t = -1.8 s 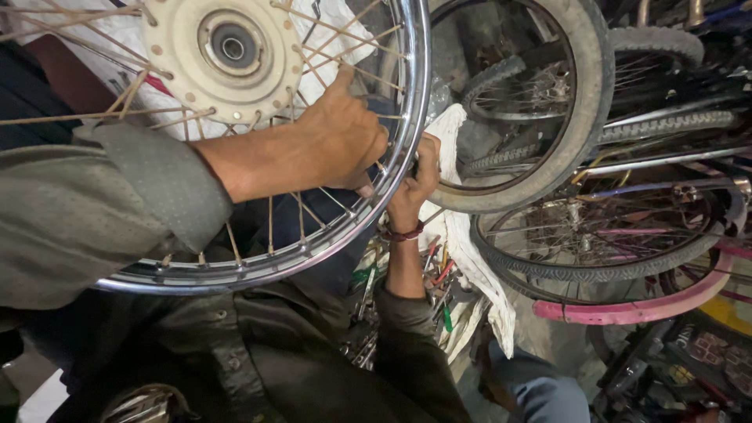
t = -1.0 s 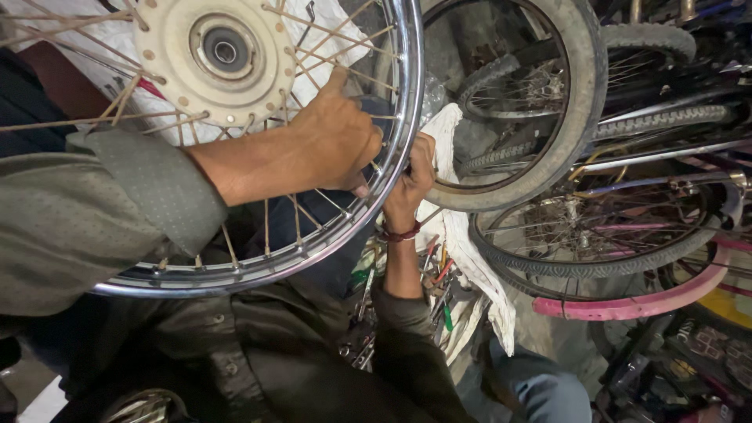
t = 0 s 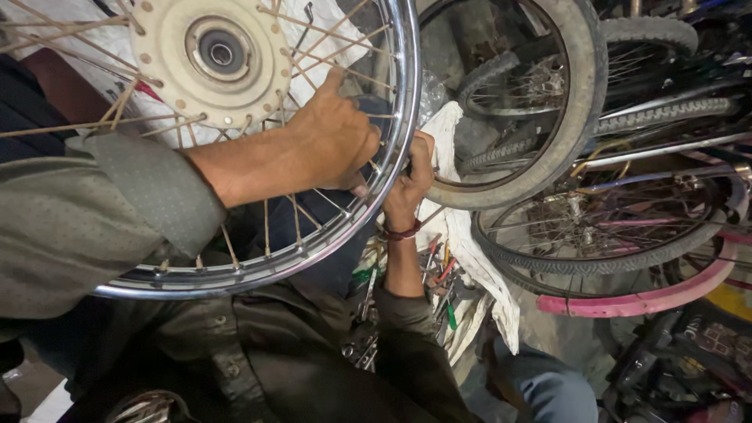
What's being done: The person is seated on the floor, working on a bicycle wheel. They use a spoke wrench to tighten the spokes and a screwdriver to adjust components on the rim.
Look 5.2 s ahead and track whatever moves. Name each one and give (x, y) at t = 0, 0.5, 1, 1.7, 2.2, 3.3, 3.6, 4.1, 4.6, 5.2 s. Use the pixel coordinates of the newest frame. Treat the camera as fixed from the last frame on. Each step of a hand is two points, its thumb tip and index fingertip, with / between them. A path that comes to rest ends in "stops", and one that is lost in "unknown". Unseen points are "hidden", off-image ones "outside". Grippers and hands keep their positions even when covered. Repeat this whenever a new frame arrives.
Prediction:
right hand: (372, 160)/(392, 144) (375, 157)/(393, 142) (371, 160)/(391, 146) (378, 153)/(392, 140) (384, 153)/(392, 141) (378, 156)/(393, 139) (384, 155)/(393, 140) stops

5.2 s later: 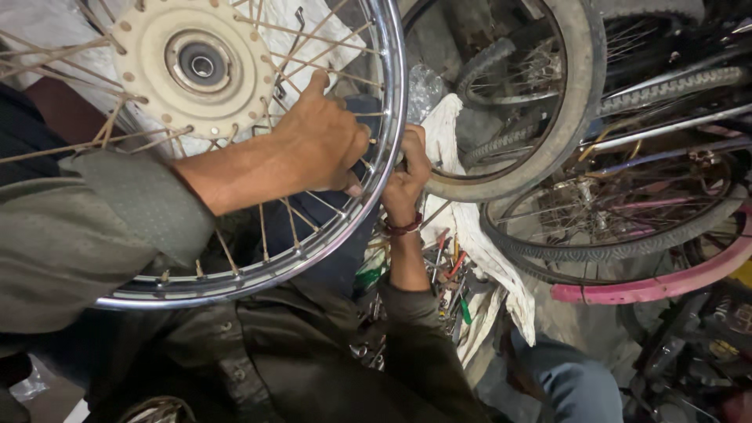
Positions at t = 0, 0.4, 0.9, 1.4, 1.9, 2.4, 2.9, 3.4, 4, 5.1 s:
chrome spoked wheel with cream hub: (201, 67) (200, 65) (197, 65) (192, 57) (193, 61) (193, 59) (182, 58) (184, 75) (176, 73) (183, 72)
left hand: (353, 194)/(336, 148) (355, 191)/(341, 142) (334, 182)/(350, 141) (363, 141)/(356, 122) (354, 134)/(351, 126) (361, 147)/(353, 126) (363, 127)/(350, 115) (352, 146)/(355, 129) (347, 146)/(345, 133) (346, 152)/(341, 140)
right hand: (376, 154)/(384, 138) (378, 153)/(384, 139) (386, 153)/(387, 138) (382, 153)/(385, 141) (382, 153)/(387, 142) (379, 150)/(383, 142) (376, 153)/(389, 138) (376, 133)/(376, 124) (375, 132)/(376, 131) (383, 136)/(382, 129)

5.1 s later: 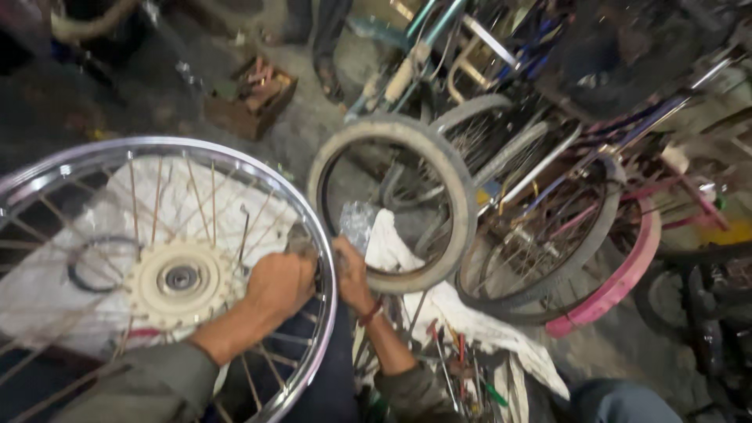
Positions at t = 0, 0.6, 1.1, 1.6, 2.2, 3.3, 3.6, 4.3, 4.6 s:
right hand: (331, 257)/(328, 253) (321, 261)/(319, 256) (322, 259)/(322, 255) (318, 259)/(317, 258) (322, 258)/(321, 250) (315, 264)/(316, 254) stops

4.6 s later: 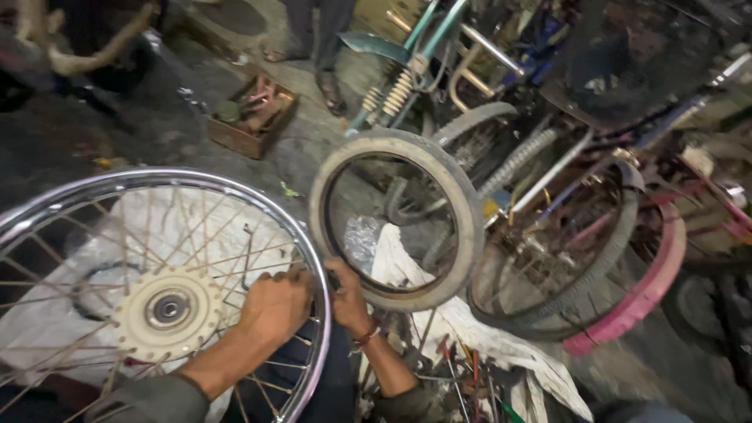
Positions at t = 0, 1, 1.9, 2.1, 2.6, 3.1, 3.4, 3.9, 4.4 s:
chrome spoked wheel with cream hub: (168, 309) (171, 312) (186, 302) (191, 301) (189, 316) (205, 306) (191, 313) (190, 309) (194, 314)
left hand: (303, 295)/(302, 289) (303, 303)/(305, 289) (319, 292)/(317, 282) (320, 290)/(317, 283) (316, 326)/(315, 312) (317, 335)/(323, 323) (325, 326)/(344, 304) (328, 319)/(341, 295) (323, 322)/(343, 293)
right hand: (316, 284)/(321, 267) (320, 285)/(320, 276) (338, 270)/(335, 268) (338, 219)/(329, 208) (287, 221)/(283, 179) (324, 248)/(322, 213) (314, 246)/(312, 212) (316, 240)/(310, 211) (315, 240)/(305, 207)

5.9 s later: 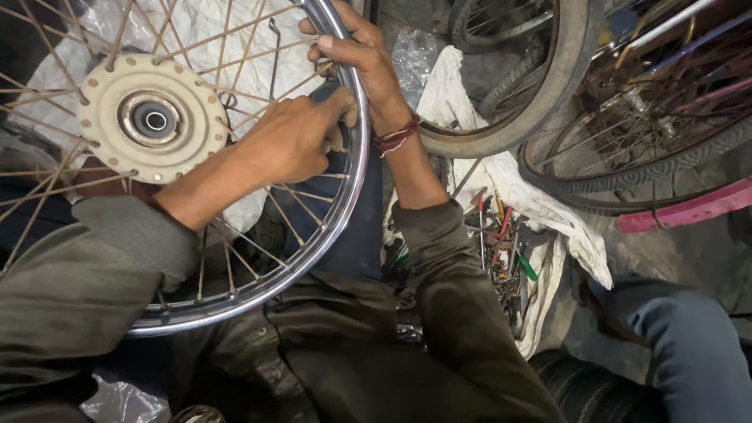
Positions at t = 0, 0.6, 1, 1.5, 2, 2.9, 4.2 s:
small metal spoke wrench: (349, 118) (342, 99) (337, 86) (330, 68) (335, 71) (327, 69) (327, 69)
left hand: (319, 148)/(342, 117) (326, 166)/(352, 139) (330, 167)/(362, 144) (317, 139)/(334, 102) (337, 137)/(355, 97) (342, 131)/(357, 111) (330, 133)/(348, 99)
right hand: (326, 43)/outside (325, 59)/(312, 15) (328, 60)/(315, 23) (334, 43)/outside (339, 41)/(322, 4) stops

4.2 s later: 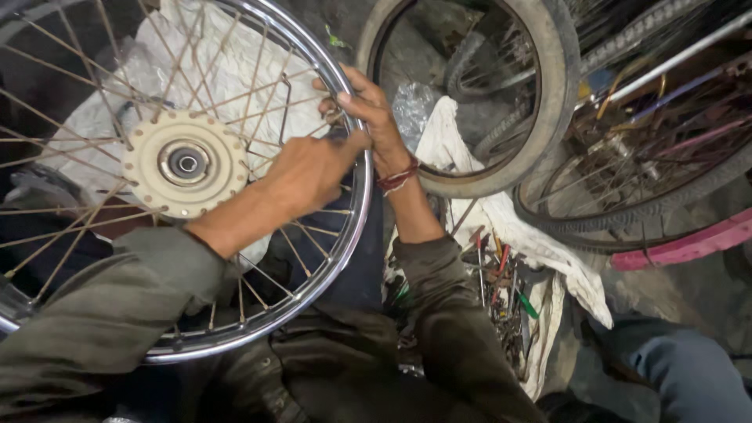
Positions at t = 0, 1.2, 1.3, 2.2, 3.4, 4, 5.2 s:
left hand: (335, 172)/(352, 142) (334, 172)/(355, 137) (328, 157)/(347, 118) (348, 153)/(342, 93) (362, 188)/(370, 144) (318, 246)/(346, 209) (303, 243)/(331, 215)
right hand: (340, 95)/(325, 66) (342, 99)/(328, 64) (343, 97)/(328, 64) (346, 91)/(330, 63) (228, 26)/(229, 14) (307, 74)/(308, 69) (348, 256)/(354, 244)

